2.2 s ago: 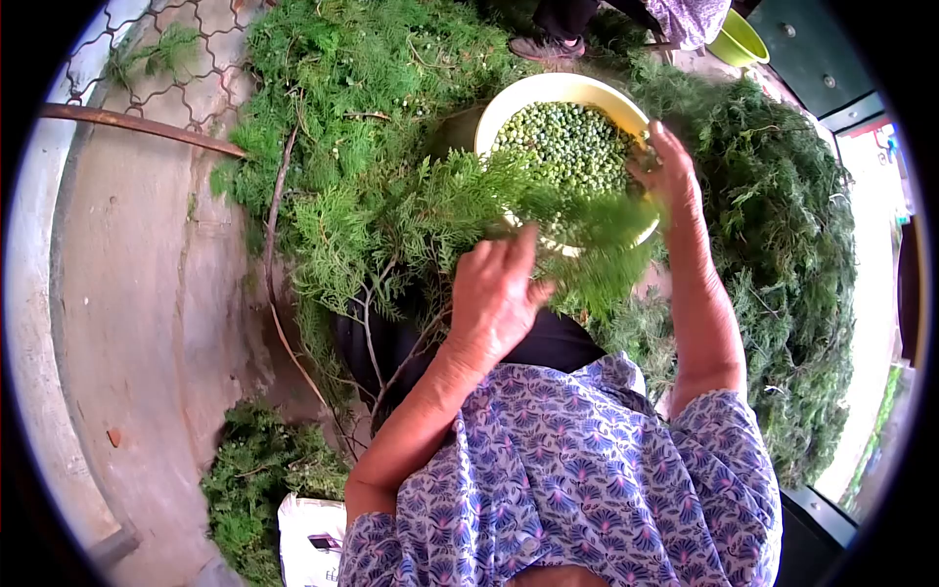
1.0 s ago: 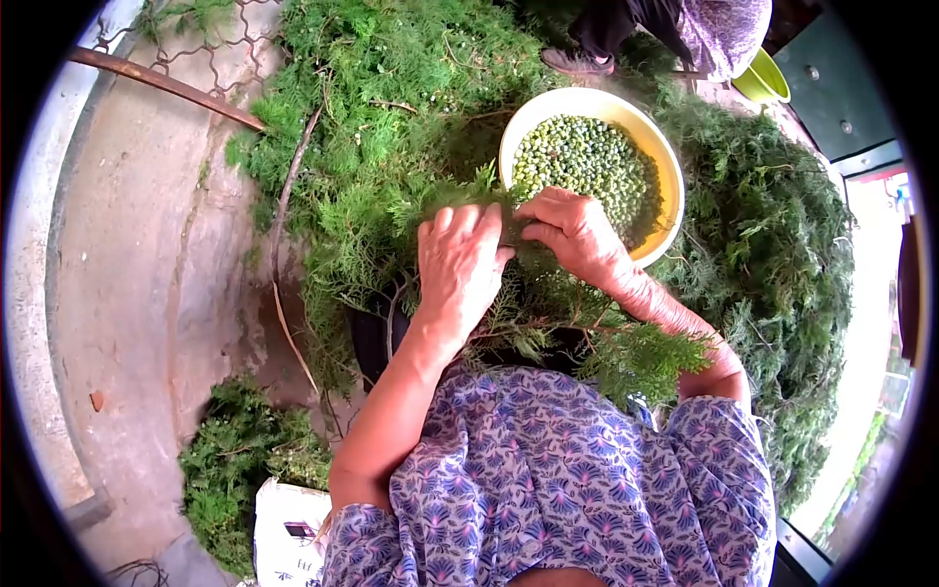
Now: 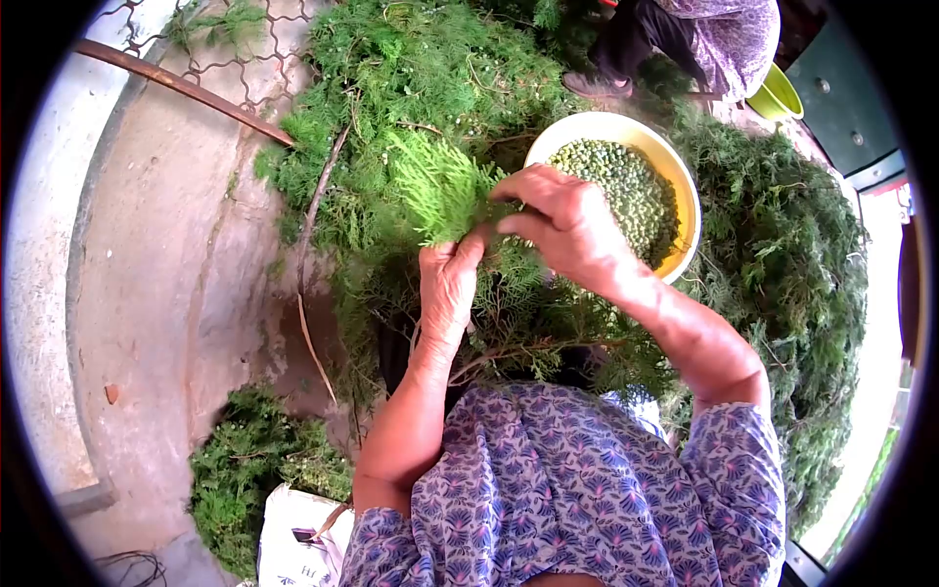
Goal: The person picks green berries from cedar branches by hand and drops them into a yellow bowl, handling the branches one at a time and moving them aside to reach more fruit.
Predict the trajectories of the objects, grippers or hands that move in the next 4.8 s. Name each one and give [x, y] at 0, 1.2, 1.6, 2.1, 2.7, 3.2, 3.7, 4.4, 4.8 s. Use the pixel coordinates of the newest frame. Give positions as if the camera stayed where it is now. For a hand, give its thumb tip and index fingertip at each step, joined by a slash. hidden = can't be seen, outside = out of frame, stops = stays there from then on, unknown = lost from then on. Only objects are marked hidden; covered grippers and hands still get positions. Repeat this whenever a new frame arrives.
forked cedar branch with green berries: [477, 279] [464, 289] [458, 294] [461, 302] [469, 317] [467, 348] [469, 353] [466, 348] [469, 340]
left hand: [480, 225]/[489, 223] [475, 245]/[452, 212] [435, 241]/[444, 245] [404, 253]/[416, 251] [420, 276]/[443, 269] [541, 351]/[554, 311] [468, 336]/[466, 328] [461, 305]/[455, 296] [468, 305]/[463, 301]
right hand: [507, 225]/[501, 193] [481, 236]/[472, 204] [512, 188]/[512, 177] [566, 185]/[560, 168] [522, 227]/[512, 220] [491, 285]/[468, 273] [504, 328]/[484, 317] [482, 301]/[480, 275] [501, 231]/[498, 243]

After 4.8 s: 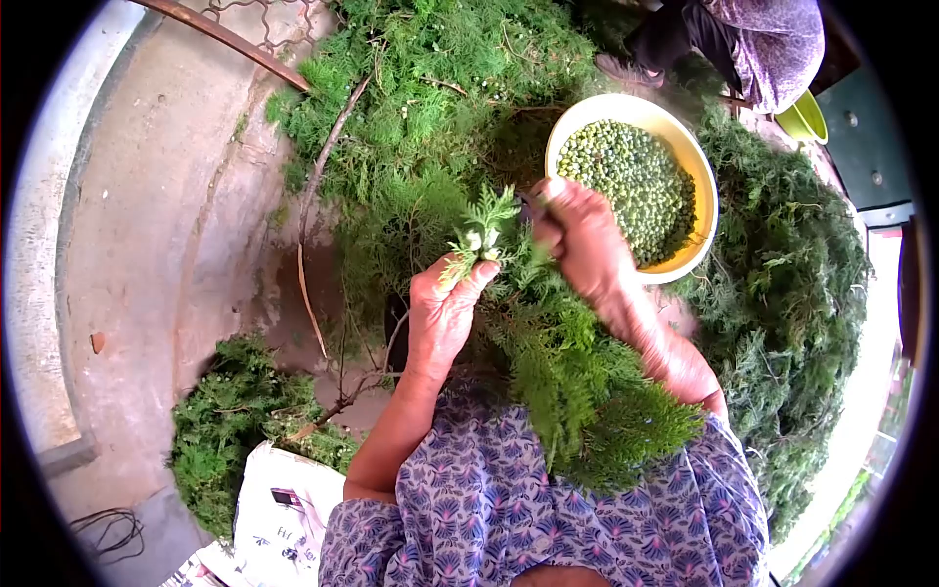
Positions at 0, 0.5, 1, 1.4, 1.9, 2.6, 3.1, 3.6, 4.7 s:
forked cedar branch with green berries: [491, 305] [496, 304] [493, 303] [495, 303] [495, 308] [450, 312] [468, 297] [363, 195] [61, 199]
left hand: [496, 266]/[490, 263] [500, 268]/[483, 272] [491, 267]/[494, 257] [484, 261]/[500, 249] [484, 248]/[493, 246] [531, 298]/[477, 228] [409, 332]/[386, 307] [264, 270]/[273, 264] [123, 139]/[128, 151]
right hand: [541, 192]/[535, 205] [510, 253]/[495, 224] [556, 195]/[550, 177] [493, 244]/[474, 232] [530, 223]/[523, 207] [624, 177]/[619, 168] [638, 204]/[634, 193] [619, 192]/[608, 183] [357, 262]/[349, 201]

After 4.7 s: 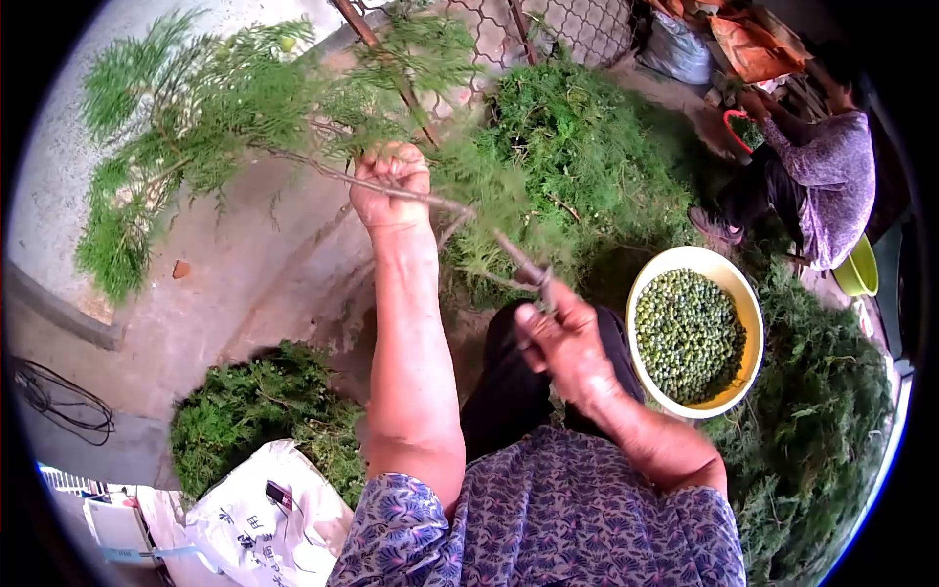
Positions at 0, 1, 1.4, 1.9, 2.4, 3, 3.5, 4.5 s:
forked cedar branch with green berries: [301, 147] [548, 345] [564, 335] [564, 324] [563, 316] [571, 339] [575, 333] [582, 327]
left hand: [357, 142]/[363, 155] [608, 416]/[619, 407] [602, 366]/[595, 354] [583, 310]/[580, 300] [568, 344]/[600, 319] [582, 330]/[587, 321] [582, 318]/[587, 311] [579, 339]/[574, 305]
right hand: [519, 313]/[520, 276] [654, 348]/[663, 329] [647, 329]/[647, 348] [639, 326]/[643, 325] [607, 317]/[616, 289] [626, 296]/[623, 294] [596, 326]/[600, 310] [593, 331]/[600, 315]

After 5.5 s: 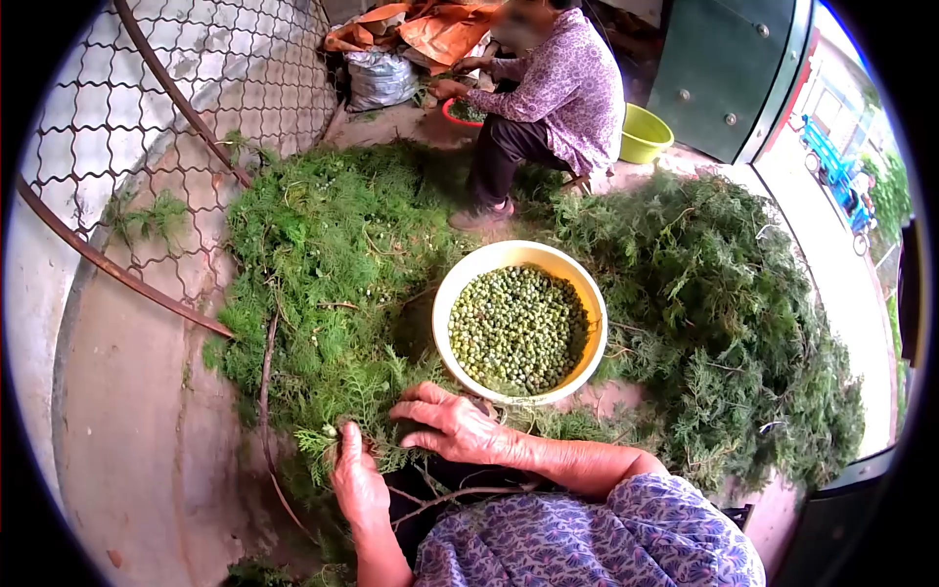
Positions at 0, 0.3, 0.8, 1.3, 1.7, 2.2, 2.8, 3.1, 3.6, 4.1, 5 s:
forked cedar branch with green berries: [374, 433] [374, 434] [365, 436] [379, 442] [369, 464] [372, 463] [382, 461] [384, 455] [372, 464] [360, 469] [379, 458]
left hand: [347, 425]/[356, 420] [329, 441]/[338, 433] [334, 438]/[338, 436] [366, 439]/[378, 452] [377, 444]/[375, 440] [361, 454]/[365, 452] [381, 443]/[375, 444] [390, 425]/[380, 425] [380, 438]/[376, 433] [375, 444]/[364, 434] [391, 442]/[379, 434]
right hand: [408, 436]/[397, 410] [409, 439]/[396, 423] [359, 445]/[337, 406] [372, 443]/[368, 429] [371, 438]/[367, 433] [397, 377]/[387, 375] [437, 426]/[435, 416] [438, 428]/[433, 422] [432, 452]/[422, 436] [378, 446]/[367, 424] [378, 419]/[366, 402]

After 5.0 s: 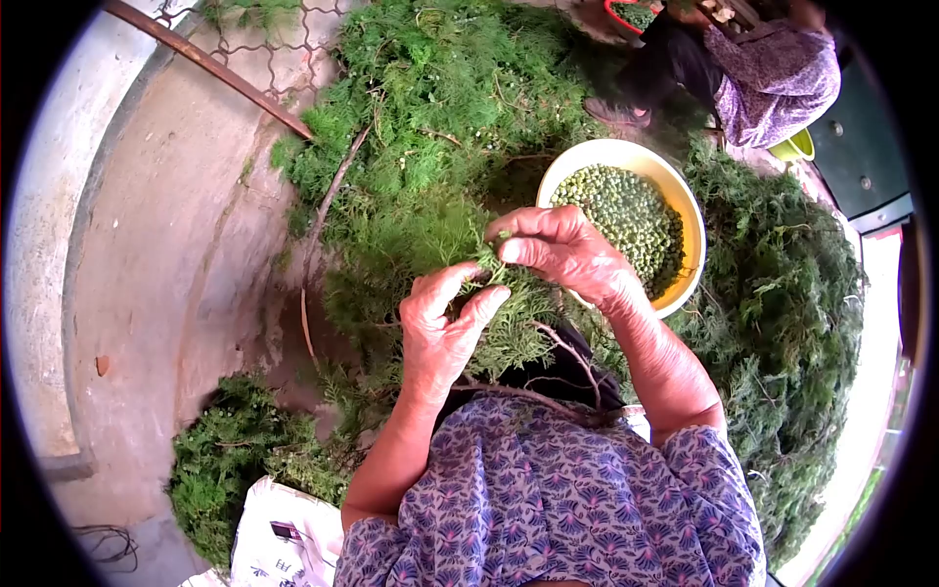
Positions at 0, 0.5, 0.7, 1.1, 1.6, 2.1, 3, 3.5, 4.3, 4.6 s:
forked cedar branch with green berries: [469, 301] [469, 294] [469, 290] [487, 294] [500, 281] [463, 297] [421, 309] [401, 327] [388, 325] [399, 314]
left hand: [490, 287]/[479, 271] [473, 268]/[469, 252] [476, 269]/[472, 249] [493, 275]/[486, 260] [478, 257]/[468, 234] [459, 225]/[442, 191] [343, 313]/[329, 291] [358, 365]/[363, 362] [271, 350]/[268, 355] [283, 415]/[286, 408]
right hand: [498, 249]/[483, 225] [615, 195]/[608, 180] [614, 198]/[617, 184] [501, 275]/[519, 265] [614, 215]/[627, 181] [581, 299]/[551, 269] [545, 311]/[534, 272] [435, 348]/[419, 330] [450, 341]/[434, 312] [451, 324]/[436, 296]

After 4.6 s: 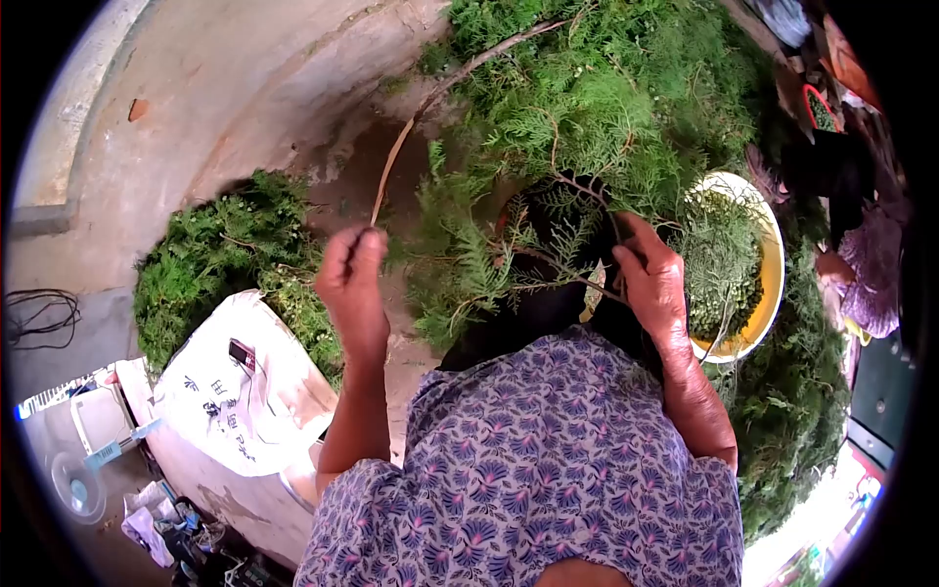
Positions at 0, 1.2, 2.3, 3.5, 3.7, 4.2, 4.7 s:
forked cedar branch with green berries: [572, 205] [554, 194] [623, 192] [622, 217] [624, 219] [634, 234] [633, 235]
left hand: [371, 237]/[377, 231] [408, 212]/[386, 209] [522, 229]/[528, 199] [565, 244]/[554, 244] [554, 253]/[547, 264] [555, 241]/[554, 233] [546, 254]/[556, 249]
right hand: [620, 251]/[623, 215] [606, 261]/[605, 230] [646, 206]/[641, 185] [613, 194]/[607, 182] [666, 177]/[661, 168] [605, 220]/[607, 211] [615, 213]/[591, 212]

